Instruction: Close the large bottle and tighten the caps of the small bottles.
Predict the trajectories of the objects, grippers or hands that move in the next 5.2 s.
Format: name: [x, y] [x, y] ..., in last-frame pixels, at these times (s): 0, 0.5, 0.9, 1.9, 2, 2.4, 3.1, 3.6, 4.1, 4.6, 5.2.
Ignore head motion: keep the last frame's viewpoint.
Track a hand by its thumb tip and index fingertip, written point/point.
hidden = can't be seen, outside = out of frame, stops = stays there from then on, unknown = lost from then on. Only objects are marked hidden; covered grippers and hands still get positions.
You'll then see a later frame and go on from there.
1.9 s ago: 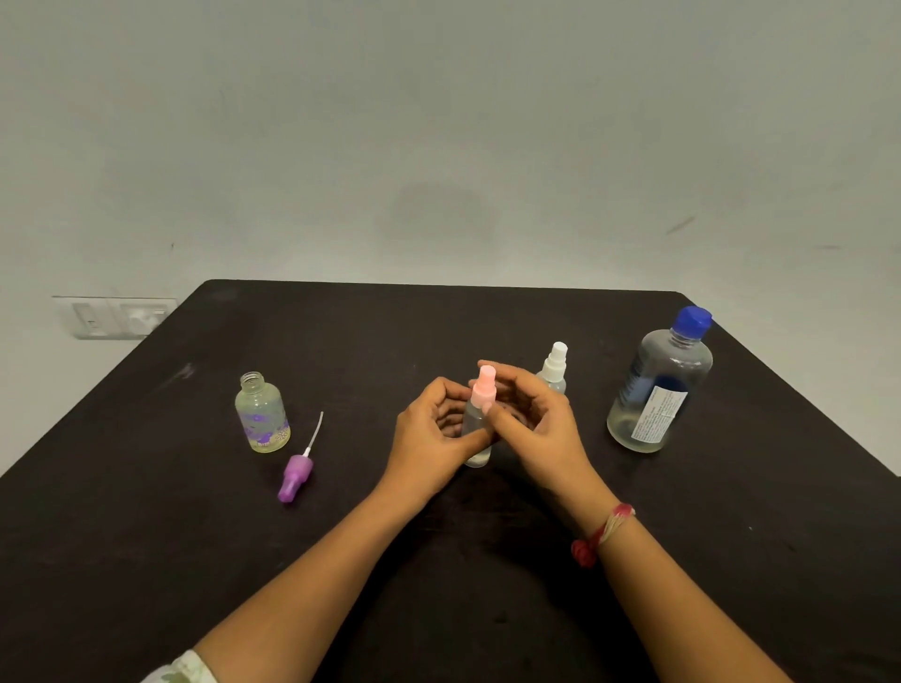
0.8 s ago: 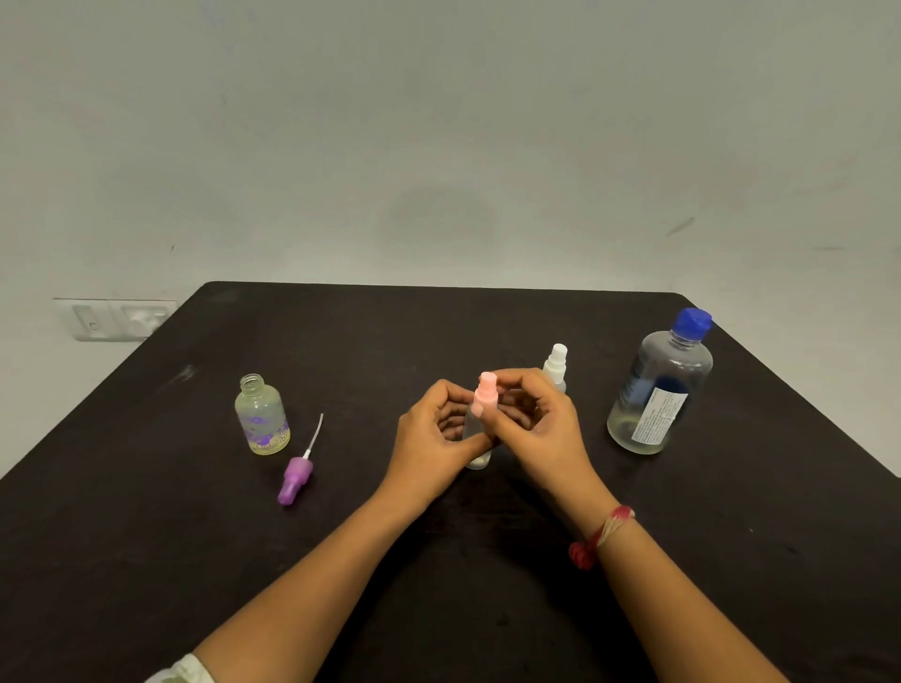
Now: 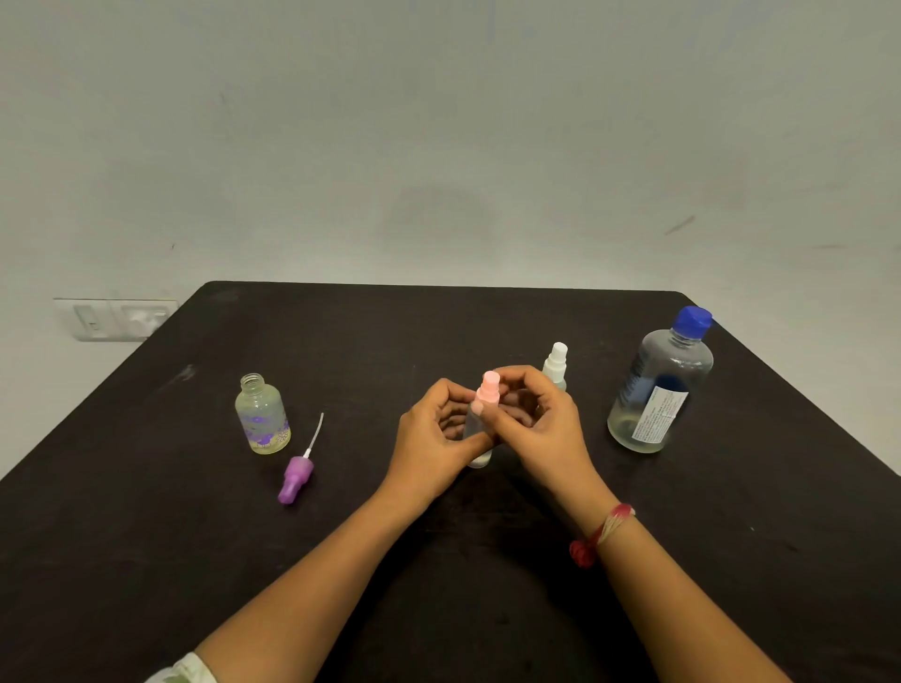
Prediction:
left hand: [499, 433]/[479, 403] [497, 430]/[477, 406] [496, 432]/[479, 406] [492, 427]/[479, 399] [494, 426]/[479, 399] [493, 429]/[486, 402] [494, 426]/[487, 396] [498, 436]/[480, 377] [295, 381]/[265, 360] [296, 388]/[238, 368] [288, 387]/[239, 376]
right hand: [475, 406]/[482, 377] [469, 412]/[480, 363] [467, 411]/[482, 374] [473, 406]/[475, 385] [472, 403]/[475, 374] [475, 401]/[476, 389] [473, 404]/[477, 386] [474, 413]/[489, 376] [478, 426]/[483, 403] [368, 500]/[353, 471] [308, 471]/[282, 451]

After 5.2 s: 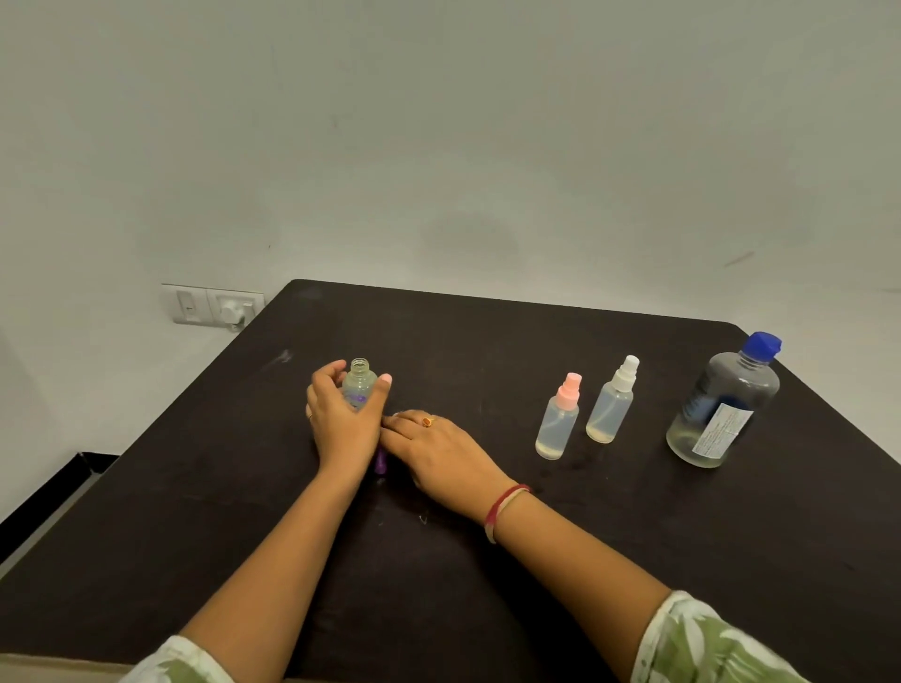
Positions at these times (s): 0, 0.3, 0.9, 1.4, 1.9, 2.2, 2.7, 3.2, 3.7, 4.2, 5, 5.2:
small clear bottle with purple print: [358, 390] [358, 389] [398, 402] [475, 423] [485, 438] stops
purple spray cap with tube: [380, 460] [382, 465] [459, 396] [540, 357] [557, 346] [549, 348] [504, 368] [488, 390] stops
left hand: [384, 374]/[341, 361] [385, 376]/[341, 364] [422, 401]/[389, 378] [497, 434]/[473, 405] [507, 440]/[485, 418] [508, 439]/[487, 416] [501, 431]/[485, 407] [504, 431]/[487, 403] [503, 427]/[483, 410] [496, 431]/[480, 412] stops
right hand: [399, 448]/[374, 430] [401, 463]/[386, 444] [457, 408]/[465, 379] [520, 370]/[540, 336] [534, 359]/[561, 330] [528, 360]/[551, 333] [488, 383]/[502, 354] [471, 405]/[484, 381] [463, 408]/[485, 376] [466, 406]/[475, 379] [476, 411]/[471, 378] [463, 412]/[476, 378]

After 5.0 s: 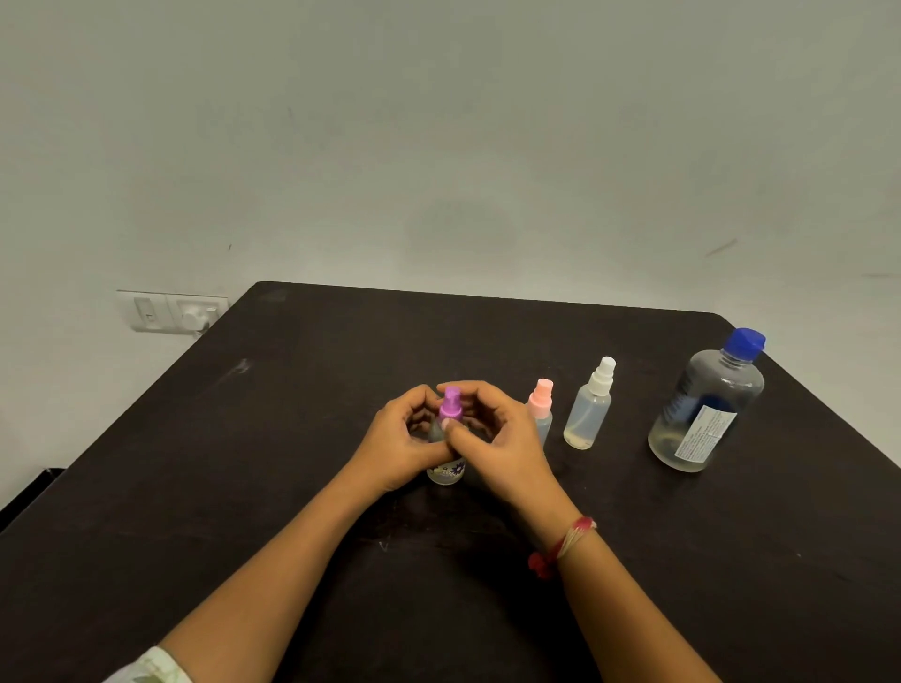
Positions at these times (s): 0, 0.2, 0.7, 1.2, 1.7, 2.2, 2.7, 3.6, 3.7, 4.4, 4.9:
left hand: [466, 440]/[451, 416] [465, 439]/[447, 419] [465, 439]/[448, 419] [465, 438]/[454, 416] [464, 438]/[455, 414] [465, 434]/[459, 411] [464, 436]/[454, 419] [460, 435]/[455, 411] [461, 436]/[457, 412] [452, 421]/[455, 380] [424, 384]/[426, 402]
right hand: [443, 422]/[436, 387] [430, 424]/[443, 386] [432, 421]/[441, 380] [432, 425]/[438, 377] [437, 420]/[439, 382] [446, 417]/[444, 382] [443, 407]/[439, 391] [439, 414]/[436, 393] [437, 414]/[438, 397] [456, 401]/[477, 363] [477, 399]/[486, 379]

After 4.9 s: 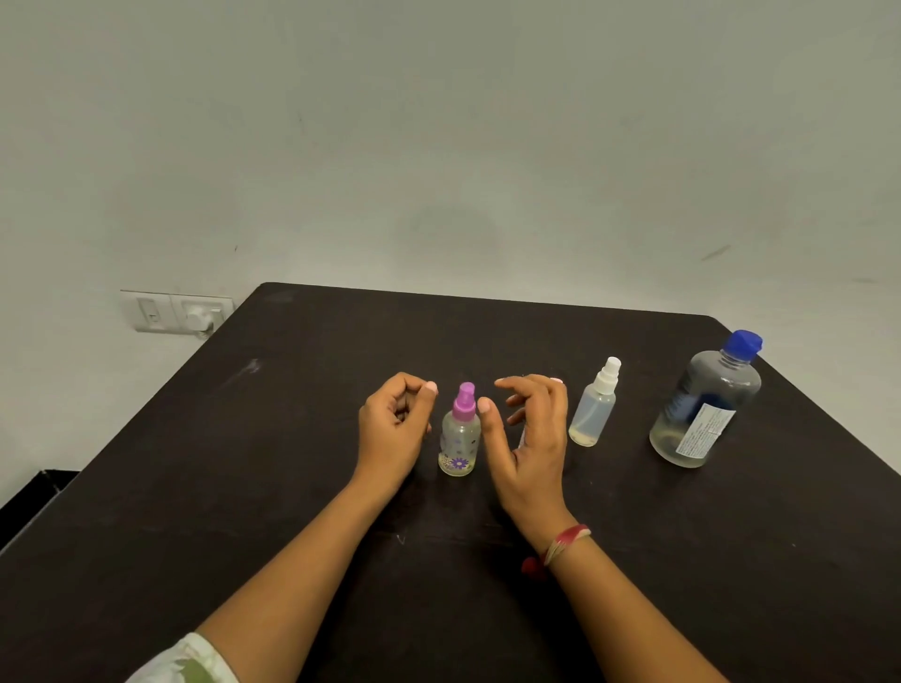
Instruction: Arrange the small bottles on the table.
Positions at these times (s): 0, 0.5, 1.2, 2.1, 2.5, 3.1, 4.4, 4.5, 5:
large clear bottle with blue cap: [705, 403] [705, 403] [705, 403] [637, 349] [544, 307] [502, 278] stops
left hand: [430, 384]/[432, 402] [417, 385]/[422, 399] [413, 390]/[417, 390] [433, 384]/[433, 380] [491, 343]/[488, 320] [487, 298]/[481, 283] [490, 314]/[480, 279] [489, 314]/[472, 278] [479, 347]/[469, 317]
right hand: [485, 399]/[493, 379] [582, 388]/[596, 389] [662, 410]/[751, 390] [609, 371]/[647, 341] [537, 334]/[548, 303] [493, 303]/[516, 281] [499, 303]/[514, 284] [498, 303]/[514, 284] [552, 344]/[551, 328]

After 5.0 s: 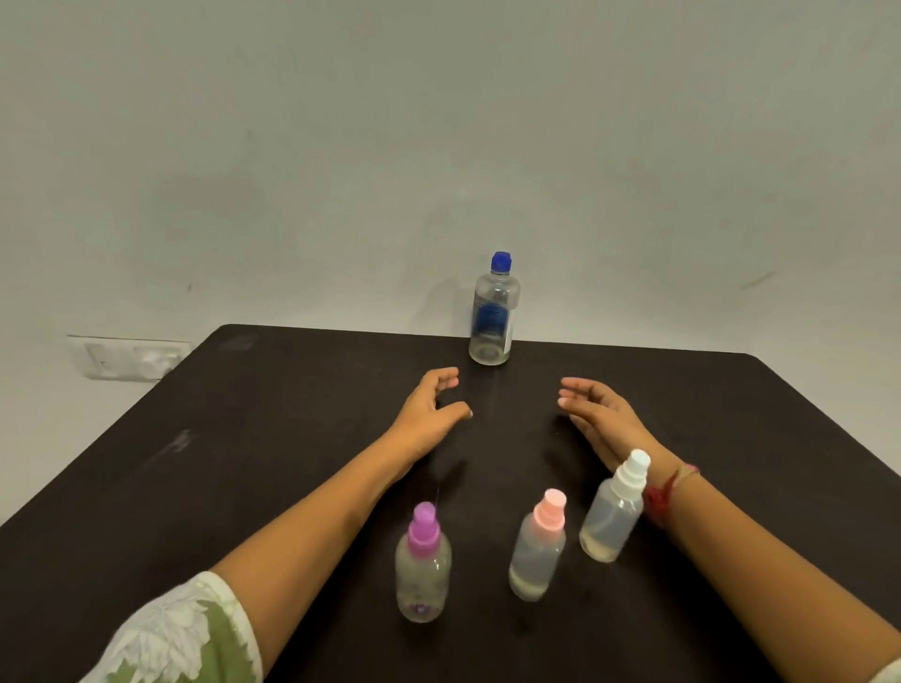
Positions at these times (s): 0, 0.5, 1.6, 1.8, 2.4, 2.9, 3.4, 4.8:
small spray bottle with white cap: [614, 511] [614, 511] [523, 423] [496, 394] [451, 331] [443, 329] [444, 329] [441, 320]
left hand: [467, 410]/[457, 370] [430, 470]/[444, 443] [464, 452]/[466, 427] [474, 423]/[479, 393] [456, 355]/[444, 323] [451, 352]/[437, 318] [454, 353]/[431, 321] [458, 341]/[429, 316]
right hand: [560, 404]/[558, 383] [652, 512]/[625, 470] [504, 446]/[520, 413] [480, 419]/[493, 388] [446, 351]/[463, 334] [444, 353]/[454, 331] [452, 354]/[455, 333] [437, 353]/[444, 326]

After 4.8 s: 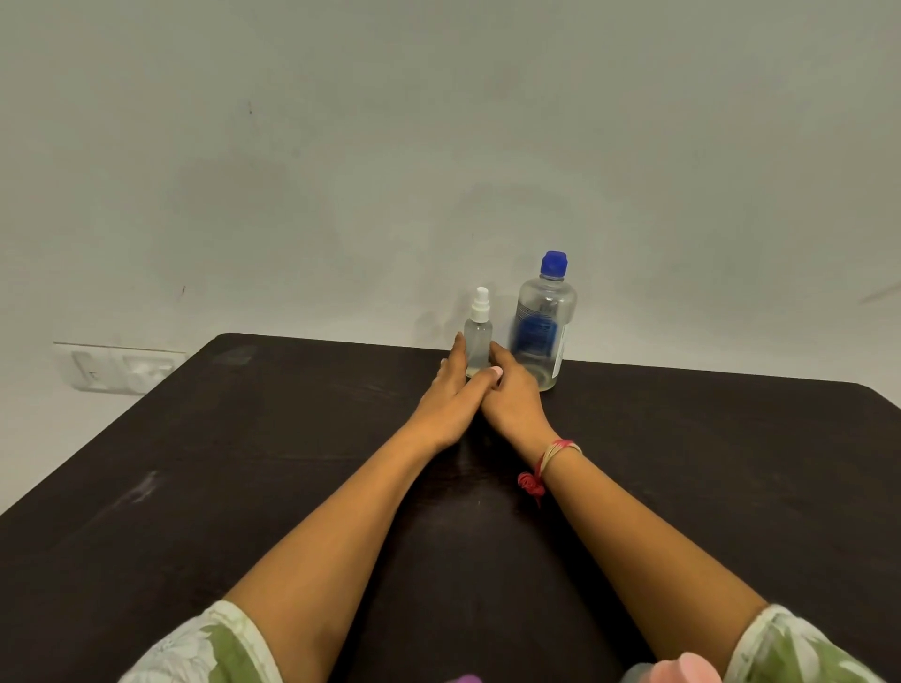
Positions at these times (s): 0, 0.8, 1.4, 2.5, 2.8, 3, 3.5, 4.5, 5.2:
small spray bottle with pink cap: [676, 673] [676, 673] [676, 673] outside [646, 600] [587, 536] [487, 419] [436, 345] [438, 344]
left hand: [500, 363]/[461, 329] [480, 481]/[505, 485] [443, 582]/[440, 574] [452, 549]/[444, 507] [465, 540]/[471, 513] [476, 528]/[492, 504] [466, 447]/[472, 403] [434, 372]/[433, 339] [434, 374]/[420, 335]
right hand: [470, 376]/[479, 341] [572, 521]/[550, 498] outside/[633, 640] outside/[619, 669] [605, 654]/[610, 551] [549, 581]/[577, 500] [466, 454]/[482, 408] [437, 371]/[449, 353] [452, 371]/[455, 346]

